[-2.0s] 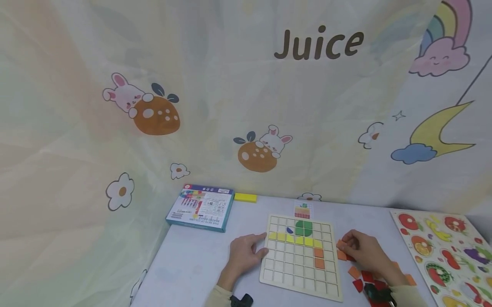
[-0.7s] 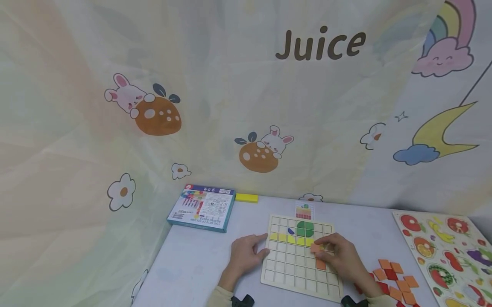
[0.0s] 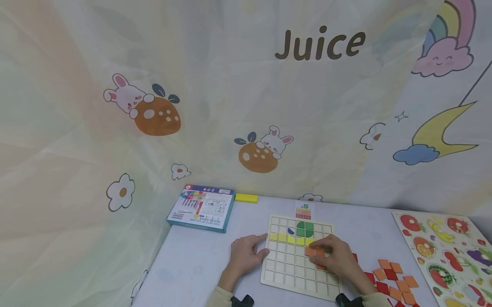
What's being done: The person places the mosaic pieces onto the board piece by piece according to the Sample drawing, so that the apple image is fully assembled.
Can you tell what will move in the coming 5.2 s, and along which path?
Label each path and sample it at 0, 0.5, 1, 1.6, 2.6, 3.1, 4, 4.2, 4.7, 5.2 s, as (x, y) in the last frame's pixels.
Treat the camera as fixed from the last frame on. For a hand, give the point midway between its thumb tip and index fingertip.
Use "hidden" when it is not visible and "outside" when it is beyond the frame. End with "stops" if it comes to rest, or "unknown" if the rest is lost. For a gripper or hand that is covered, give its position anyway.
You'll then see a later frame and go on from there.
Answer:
orange square tile: (384, 264) (384, 264) (383, 265) (381, 265) (362, 252) (330, 248) (311, 262) stops
right hand: (312, 255) (319, 250) (376, 256) (383, 267) (361, 251) (334, 250) (311, 263) (312, 263) (327, 251) (344, 259)

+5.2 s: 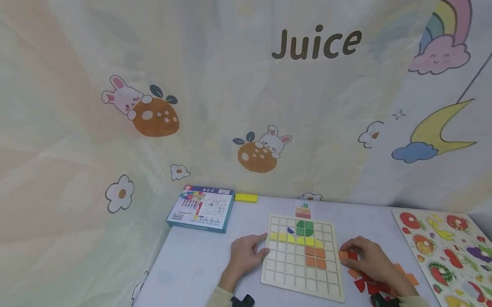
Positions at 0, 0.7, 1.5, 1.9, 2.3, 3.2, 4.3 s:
orange square tile: (344, 255) (344, 250) (316, 242) (303, 248) stops
right hand: (344, 258) (345, 247) (318, 244) (304, 250) (302, 251) (330, 244) (355, 271)

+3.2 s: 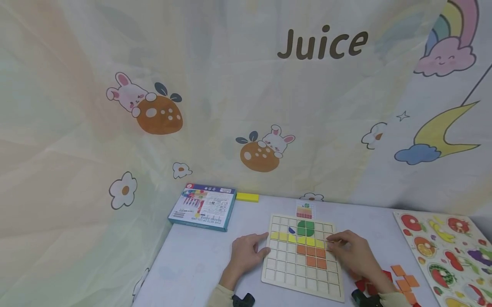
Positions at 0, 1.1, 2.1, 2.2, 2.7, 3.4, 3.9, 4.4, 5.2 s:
orange square tile: hidden (356, 272) (319, 249) (311, 253) (301, 259) stops
right hand: (331, 244) (355, 272) (319, 251) (312, 255) (300, 262) (301, 261) (326, 253) (378, 272) (371, 270)

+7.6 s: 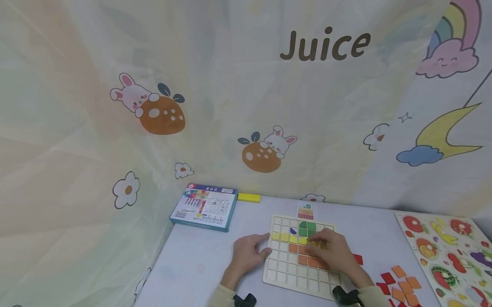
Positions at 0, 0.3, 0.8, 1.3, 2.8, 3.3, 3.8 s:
orange square tile: hidden hidden (400, 272) (397, 266) (294, 254) stops
right hand: (309, 245) (366, 247) (403, 276) (399, 267) (295, 257) stops

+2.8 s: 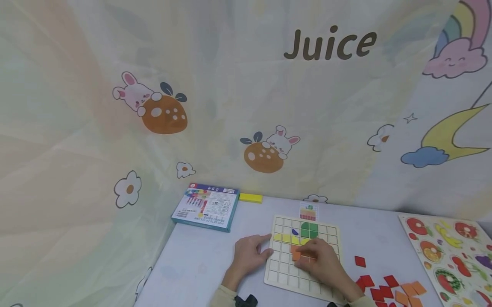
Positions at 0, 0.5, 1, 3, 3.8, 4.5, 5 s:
orange square tile: (409, 289) (409, 289) (409, 289) (406, 291) (407, 290) (359, 248) (305, 242)
right hand: (297, 258) (295, 262) (296, 260) (410, 292) (402, 287) (361, 247) (308, 245)

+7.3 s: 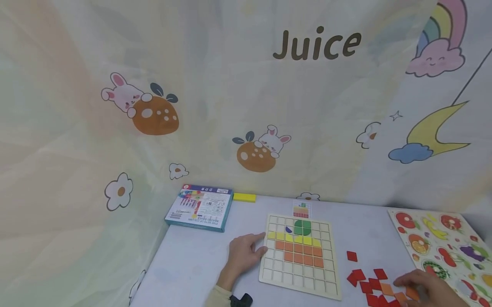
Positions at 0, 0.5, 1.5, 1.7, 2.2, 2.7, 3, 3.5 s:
orange square tile: (412, 293) (400, 295) (307, 249) (294, 246) (281, 251) stops
right hand: (399, 296) (398, 295) (309, 252) (297, 249) (282, 254) (280, 258) (280, 257) (327, 257)

